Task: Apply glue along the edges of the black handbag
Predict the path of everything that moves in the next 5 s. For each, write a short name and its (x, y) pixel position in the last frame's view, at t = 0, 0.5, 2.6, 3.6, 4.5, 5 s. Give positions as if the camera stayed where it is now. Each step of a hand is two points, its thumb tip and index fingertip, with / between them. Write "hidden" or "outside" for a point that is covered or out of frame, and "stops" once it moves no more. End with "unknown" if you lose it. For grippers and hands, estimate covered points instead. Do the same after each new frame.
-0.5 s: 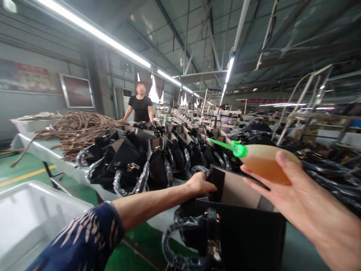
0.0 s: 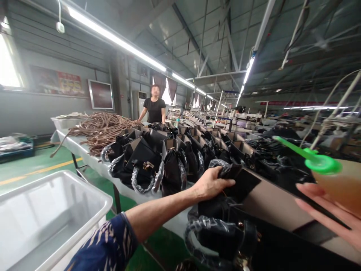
black handbag with plastic-wrapped handles: (268, 233) (293, 259) outside outside stops
left hand: (237, 184)/(232, 179) (283, 182)/(280, 182) outside outside outside outside

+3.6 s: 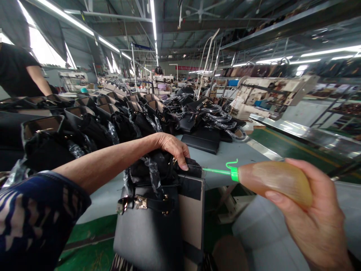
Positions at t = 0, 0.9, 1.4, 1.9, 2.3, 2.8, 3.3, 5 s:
glue squeeze bottle with green nozzle: (271, 181) (264, 180) (264, 182) (264, 184) (264, 189) (263, 198) (262, 212) hidden
right hand: (266, 184)/(286, 159) (262, 182)/(276, 159) unknown

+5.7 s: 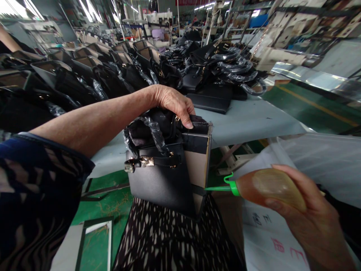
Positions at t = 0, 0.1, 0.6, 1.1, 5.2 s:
black handbag with plastic-wrapped handles: (169, 167) (169, 167) (172, 158) (168, 126) (192, 144)
glue squeeze bottle with green nozzle: (267, 189) (267, 189) (276, 187) (271, 159) (276, 172)
left hand: (189, 128)/(193, 135) (189, 128)/(193, 135) (194, 120)/(198, 124) (201, 60)/(191, 68) (195, 135)/(211, 134)
right hand: (264, 191)/(271, 169) (263, 192)/(270, 170) (277, 188)/(271, 167) (283, 155)/(275, 148) (279, 170)/(284, 160)

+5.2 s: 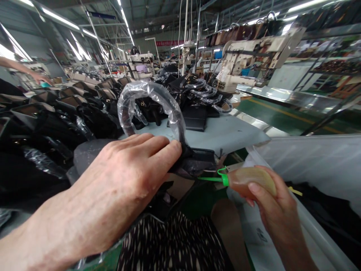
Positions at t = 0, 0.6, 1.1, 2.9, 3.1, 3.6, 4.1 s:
black handbag with plastic-wrapped handles: (158, 175) (155, 183) (154, 186) (154, 189) stops
glue squeeze bottle with green nozzle: (250, 182) (247, 187) (251, 188) hidden (253, 197) (250, 200) (249, 206)
left hand: (161, 165)/(173, 162) (164, 186)/(181, 167) (159, 191)/(180, 172) (162, 196)/(178, 176) stops

